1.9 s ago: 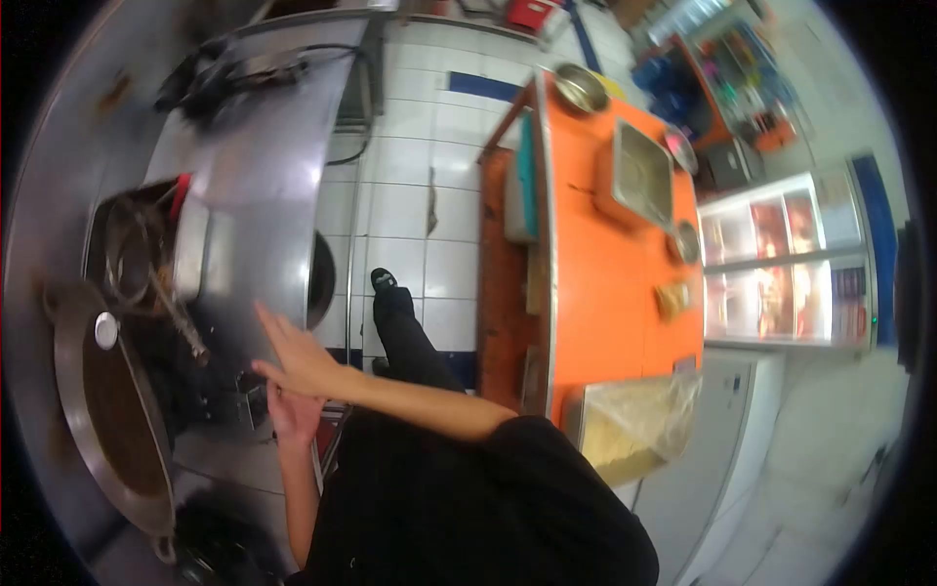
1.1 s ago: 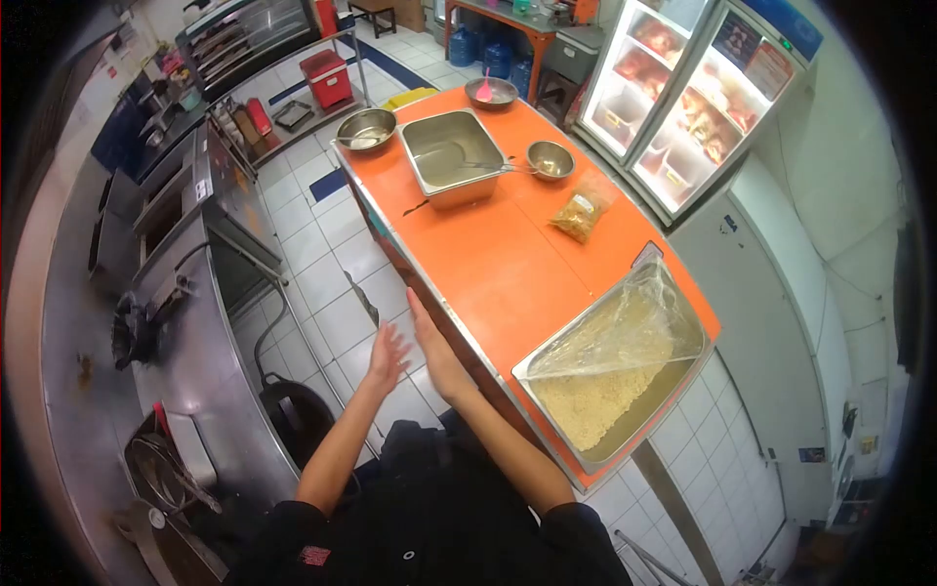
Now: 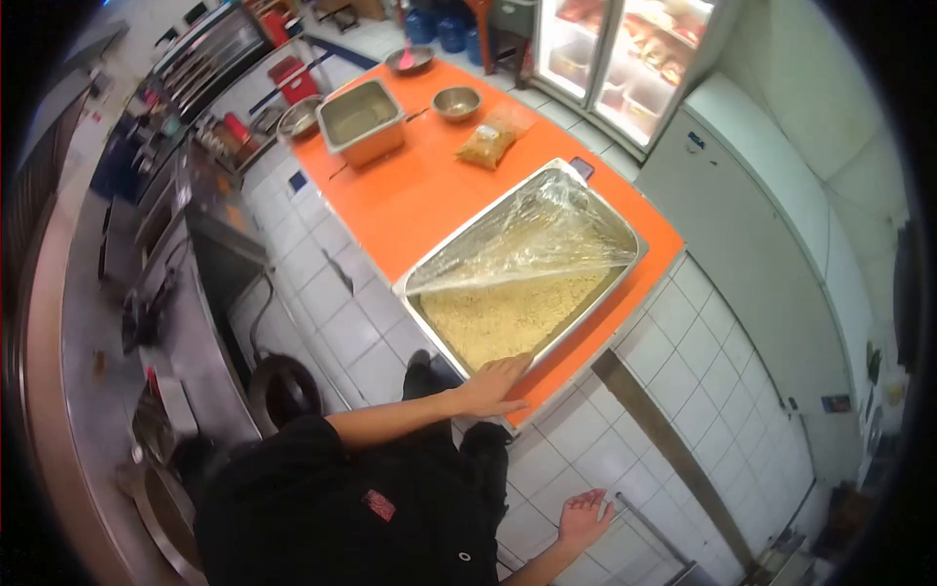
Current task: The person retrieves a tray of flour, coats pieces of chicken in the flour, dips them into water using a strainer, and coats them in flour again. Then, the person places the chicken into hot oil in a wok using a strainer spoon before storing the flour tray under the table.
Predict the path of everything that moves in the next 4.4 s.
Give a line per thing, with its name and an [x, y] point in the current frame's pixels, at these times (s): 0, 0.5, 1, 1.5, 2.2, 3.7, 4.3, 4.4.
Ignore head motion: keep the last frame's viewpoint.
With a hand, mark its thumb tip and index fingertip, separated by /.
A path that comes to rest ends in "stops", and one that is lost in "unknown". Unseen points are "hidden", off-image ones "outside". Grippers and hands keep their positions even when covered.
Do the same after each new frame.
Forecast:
steel tray of white flour: hidden hidden [490, 313] [490, 313] [490, 313] [490, 313] [488, 299] [474, 304]
steel tray of orange crumbs: hidden hidden [409, 316] [501, 287] [495, 277] [437, 231] stops
left hand: [526, 399]/[533, 358] [515, 421]/[514, 389] [335, 405]/[339, 404] [344, 400]/[349, 405] [351, 408]/[356, 410] [349, 405]/[354, 408] [382, 376]/[386, 378] [403, 367]/[405, 368]
right hand: [614, 502]/[606, 490] [560, 412]/[547, 403] [396, 383]/[406, 387] [486, 324]/[495, 321] [491, 311]/[492, 310] [445, 246]/[450, 245] [458, 332]/[470, 325] [440, 337]/[452, 331]

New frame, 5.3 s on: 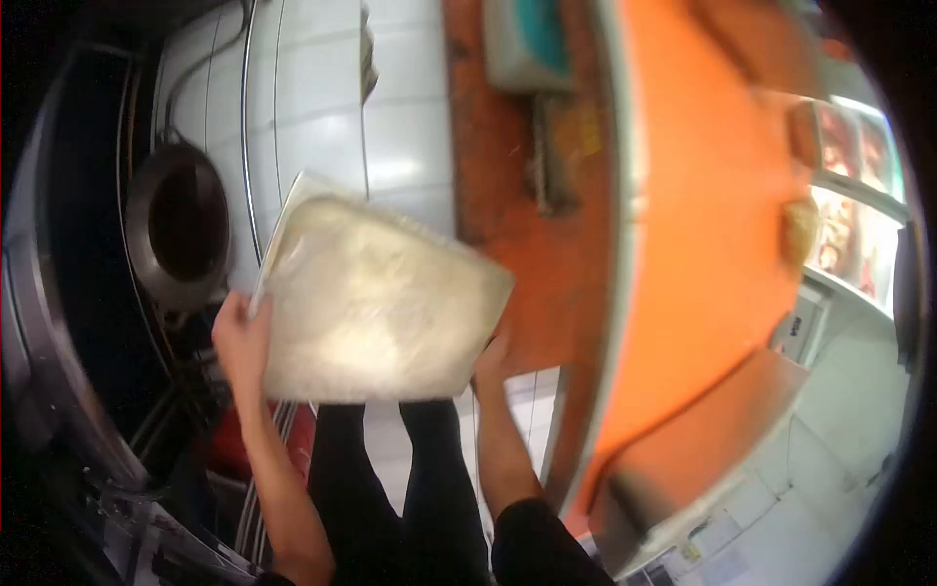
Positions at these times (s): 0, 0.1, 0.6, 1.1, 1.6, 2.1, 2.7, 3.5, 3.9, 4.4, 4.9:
steel tray of white flour: [378, 305] [347, 328] [215, 491] hidden [780, 203] [719, 186] stops
left hand: [264, 300]/[246, 315] [202, 330]/[182, 358] unknown
right hand: [507, 321]/[485, 311] [495, 339]/[471, 321] [495, 466]/[458, 442] [845, 402]/[825, 360] [849, 349]/[849, 368] [867, 347]/[863, 323] [815, 263]/[796, 273] [832, 265]/[802, 241] [830, 225]/[812, 237] unknown

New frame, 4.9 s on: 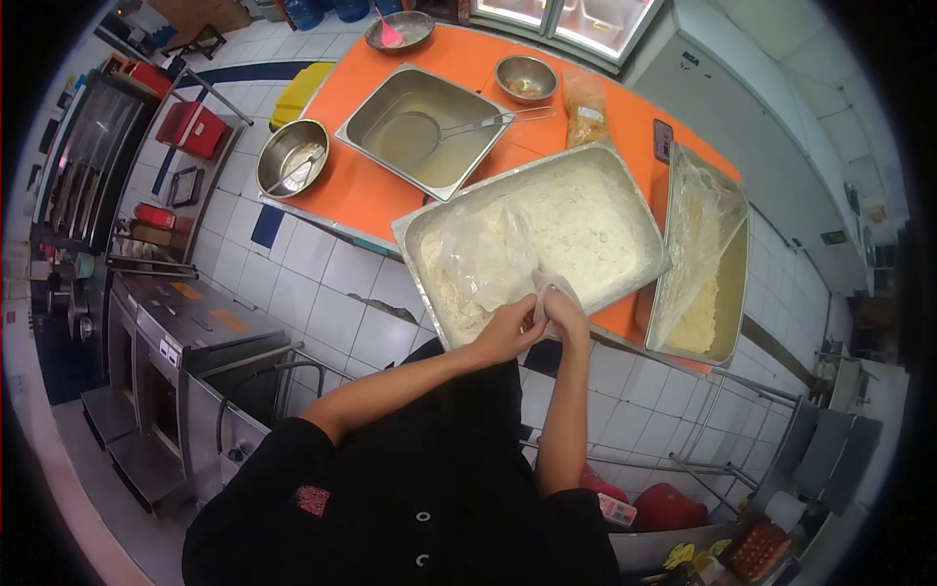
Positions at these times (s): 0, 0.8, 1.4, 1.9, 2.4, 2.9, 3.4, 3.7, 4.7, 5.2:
left hand: [545, 321]/[538, 316] [502, 244]/[507, 236] [496, 250]/[493, 256] [511, 287]/[512, 274] [483, 259]/[485, 256] [489, 296]/[491, 285] [505, 317]/[501, 312] [481, 276]/[472, 278] [527, 301]/[523, 303] [571, 308]/[570, 307]
right hand: [533, 277]/[528, 288] [588, 237]/[605, 227] [484, 283]/[480, 279] [534, 250]/[497, 241] [513, 267]/[531, 245] [530, 272]/[524, 226] [505, 262]/[527, 240] [492, 274]/[513, 253] [532, 240]/[515, 233] [569, 224]/[576, 201]

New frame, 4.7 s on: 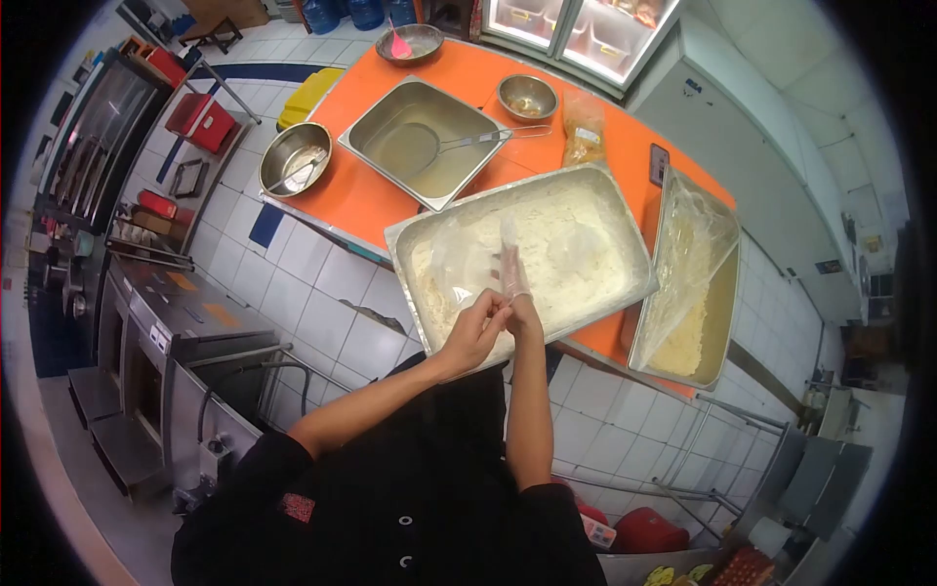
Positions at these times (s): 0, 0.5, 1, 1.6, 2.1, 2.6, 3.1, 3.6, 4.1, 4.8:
clear plastic bag of marinated chicken: [584, 135] [584, 135] [584, 135] [584, 135] [584, 135] [584, 135] [582, 144] [579, 116] [576, 133] [579, 137]
reddish raw chicken pieces: [526, 104] [526, 104] [526, 104] [526, 107] [697, 211] [577, 249] stops
left hand: [508, 311]/[504, 313] [551, 320]/[551, 320] [398, 304]/[393, 305] [391, 363]/[382, 363] [584, 254]/[577, 244] [494, 274]/[475, 253] [432, 299]/[410, 288] [500, 193]/[485, 175] [572, 109]/[562, 116] [581, 111]/[571, 116]
right hand: [518, 253]/[503, 246] [555, 239]/[564, 218] [558, 93]/[553, 94] [521, 96]/[518, 93] [676, 141]/[667, 120] [587, 160]/[581, 158] [590, 128]/[589, 123] [578, 126]/[579, 131] [584, 145]/[582, 144] [583, 155]/[590, 151]

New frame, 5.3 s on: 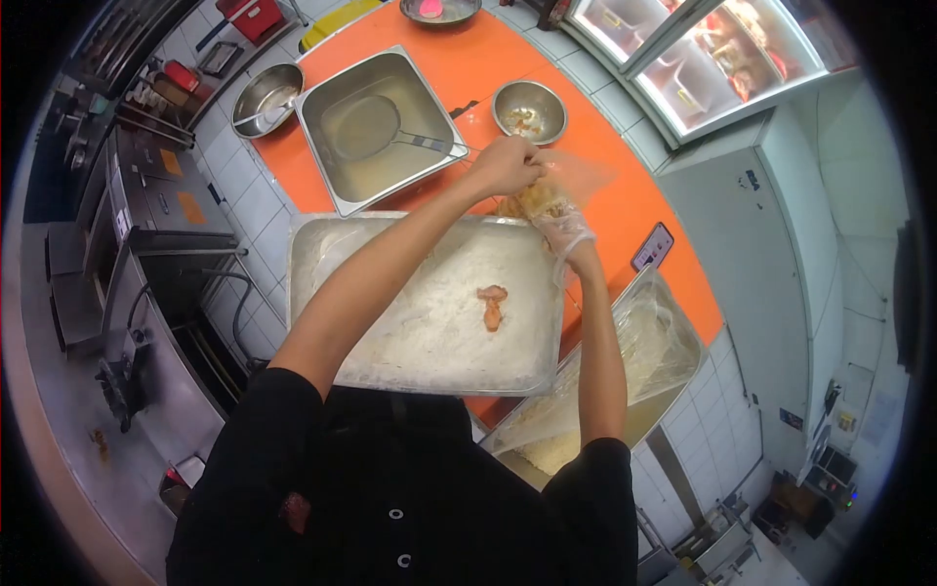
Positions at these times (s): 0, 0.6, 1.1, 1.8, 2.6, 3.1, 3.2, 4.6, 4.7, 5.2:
clear plastic bag of marinated chicken: [542, 190] [547, 189] [547, 188] [557, 195] [594, 324] [551, 436] [528, 434] [408, 303] [399, 288] [368, 292]
small yellowish chicken piece: hidden [565, 209] [600, 284] [465, 292] stops
handful of yellowish chicken pieces: hidden hidden hidden hidden hidden hidden hidden [513, 383] [507, 382] [490, 372]
left hand: [543, 171]/[524, 170] [540, 166]/[523, 170] [535, 164]/[522, 167] [561, 177]/[554, 177] [624, 448]/[639, 434] [564, 490]/[574, 484] [552, 480]/[563, 474] [356, 312]/[362, 302] [335, 295]/[344, 284] [290, 294]/[301, 283]
right hand: [538, 219]/[539, 218] [563, 210]/[572, 207] [597, 288]/[608, 266] [557, 211]/[561, 209] [634, 350]/[642, 335] [573, 453]/[581, 437] [558, 444]/[564, 427] [540, 352]/[512, 350] [527, 353]/[505, 342] [474, 363]/[480, 339]

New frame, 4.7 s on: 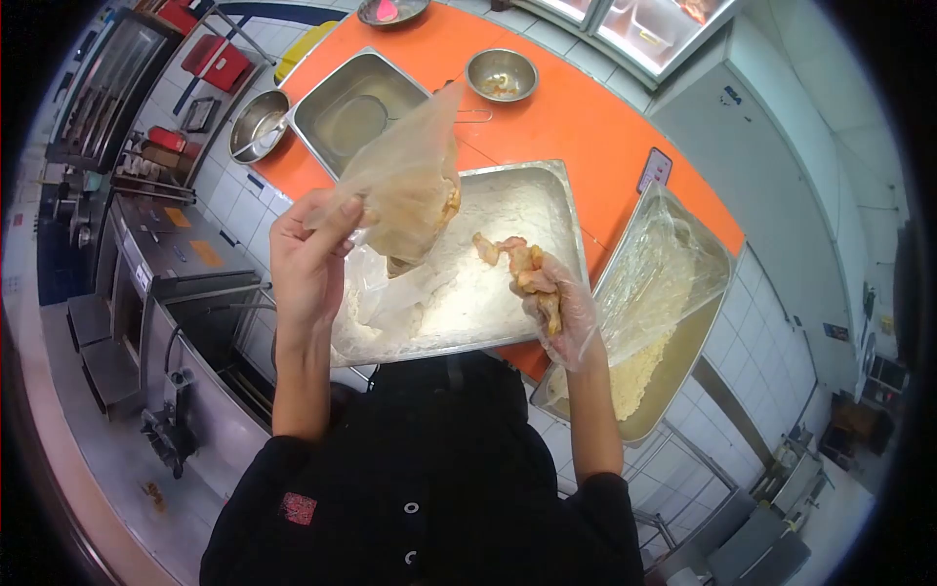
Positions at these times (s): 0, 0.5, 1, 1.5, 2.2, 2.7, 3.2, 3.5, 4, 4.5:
clear plastic bag of marinated chicken: [410, 193] [385, 214] [406, 260] [501, 278] [503, 286] [504, 292] [467, 230] [485, 170] [396, 181] [358, 201]
handful of yellowish chicken pieces: [539, 290] [519, 280] hidden hidden hidden [518, 281] [536, 253] [538, 205] [493, 186] [466, 187]
left hand: [353, 202]/[359, 194] [312, 218]/[321, 211] [342, 265]/[349, 256] [485, 259]/[497, 247] [530, 390]/[544, 367] [519, 372]/[535, 346] [432, 249]/[439, 236] [429, 214]/[432, 208] [327, 186]/[335, 182] [271, 224]/[287, 187]
right hand: [549, 254]/[527, 253] [501, 274]/[501, 252] [405, 273]/[407, 257] [458, 306]/[447, 280] [507, 310]/[511, 279] [512, 321]/[516, 290] [506, 269]/[509, 247] [517, 181]/[512, 185] [465, 188]/[456, 173] [451, 178]/[439, 168]

